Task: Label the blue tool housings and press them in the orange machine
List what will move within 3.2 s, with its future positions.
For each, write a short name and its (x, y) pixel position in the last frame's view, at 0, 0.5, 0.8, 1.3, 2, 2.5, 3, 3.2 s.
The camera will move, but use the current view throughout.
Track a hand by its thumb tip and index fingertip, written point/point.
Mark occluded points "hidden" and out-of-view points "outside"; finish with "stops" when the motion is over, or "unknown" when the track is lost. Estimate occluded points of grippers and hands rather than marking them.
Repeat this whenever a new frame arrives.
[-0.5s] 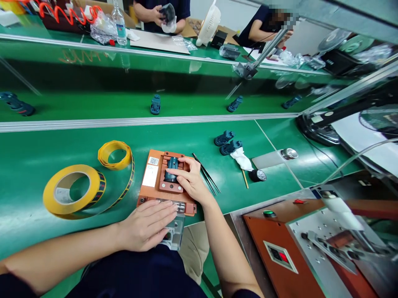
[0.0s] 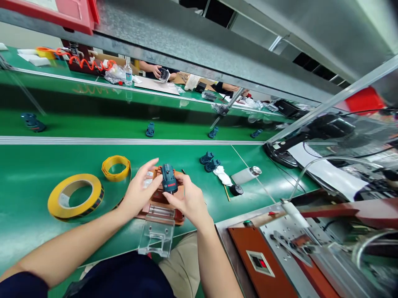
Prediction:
blue tool housing: (169, 179) (197, 192) (193, 193) (178, 190) (186, 187) (205, 190) (207, 208) (213, 215)
left hand: (162, 181)/(162, 166) (201, 183)/(201, 174) (197, 180)/(196, 173) (186, 175)/(183, 182) (193, 172)/(192, 171) (211, 200)/(207, 185) (217, 212)/(214, 210) (224, 218)/(217, 214)
right hand: (166, 194)/(173, 179) (198, 195)/(197, 197) (202, 188)/(189, 196) (184, 195)/(176, 193) (182, 201)/(190, 184) (200, 204)/(212, 188) (201, 221)/(213, 206) (215, 236)/(225, 219)

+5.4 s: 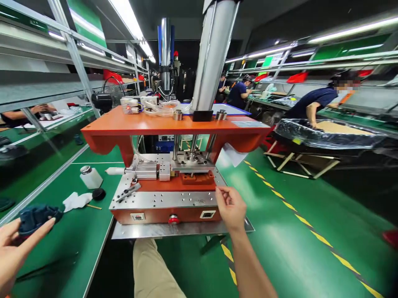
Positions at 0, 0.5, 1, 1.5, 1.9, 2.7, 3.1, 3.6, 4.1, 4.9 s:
blue tool housing: hidden (169, 201) (173, 191) stops

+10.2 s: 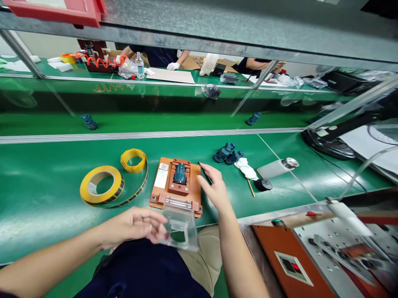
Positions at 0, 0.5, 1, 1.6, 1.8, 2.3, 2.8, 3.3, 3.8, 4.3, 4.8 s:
black tweezers: (206, 174) (211, 180) (214, 177) (202, 164) (177, 155) (194, 152) (211, 158) (209, 159) (209, 159) (207, 159) (238, 168)
clear hinged jig lid: (179, 229) (181, 186) (180, 190) (180, 190) (180, 190) (180, 190) (180, 190) (180, 190) (180, 190) (180, 190) (181, 186)
coiled yellow label strip: (133, 160) (133, 160) (138, 164) (134, 181) (134, 181) (139, 171) (140, 162) stops
left hand: (155, 228)/(168, 221) (174, 176)/(173, 180) (154, 157)/(149, 161) (142, 167)/(141, 169) (139, 170)/(140, 172) (147, 159)/(147, 163) (158, 161)/(153, 151) (177, 209)/(184, 194) (176, 208)/(183, 194) (182, 208)/(185, 183) (185, 195)/(184, 166)
right hand: (199, 178)/(200, 166) (215, 188)/(218, 184) (222, 188)/(221, 188) (183, 166)/(186, 162) (164, 162)/(167, 158) (170, 162)/(173, 161) (195, 165)/(196, 165) (193, 166)/(195, 166) (193, 167)/(195, 166) (192, 167)/(193, 167) (221, 171)/(222, 168)

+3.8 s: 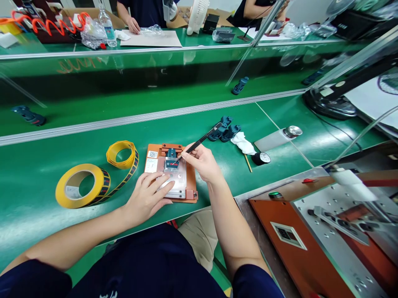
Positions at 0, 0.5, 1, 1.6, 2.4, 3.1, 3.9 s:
black tweezers: (199, 142) (198, 142) (233, 146) (213, 165) (213, 165) (213, 165) hidden
clear hinged jig lid: (173, 178) (173, 178) (172, 174) (172, 218) (172, 217) (164, 226) (164, 226)
blue tool housing: (172, 160) (172, 160) (172, 160) (172, 160) (172, 160) (177, 160) (199, 170)
left hand: (169, 198)/(174, 184) (175, 198)/(176, 172) (176, 184)/(172, 153) (169, 238)/(175, 230) (170, 221)/(181, 215) (172, 151)/(174, 139) (203, 162)/(204, 154)
right hand: (182, 153)/(184, 152) (180, 153)/(183, 153) (214, 153)/(216, 148) (198, 169)/(193, 159) (176, 167)/(169, 166) (174, 181)/(181, 160) (212, 169)/(197, 177)

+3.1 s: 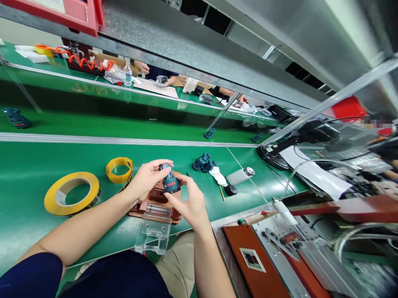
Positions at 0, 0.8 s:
blue tool housing: (170, 179) (187, 189)
left hand: (173, 167)/(173, 161) (193, 178)/(193, 173)
right hand: (168, 193)/(176, 177) (198, 185)/(186, 192)

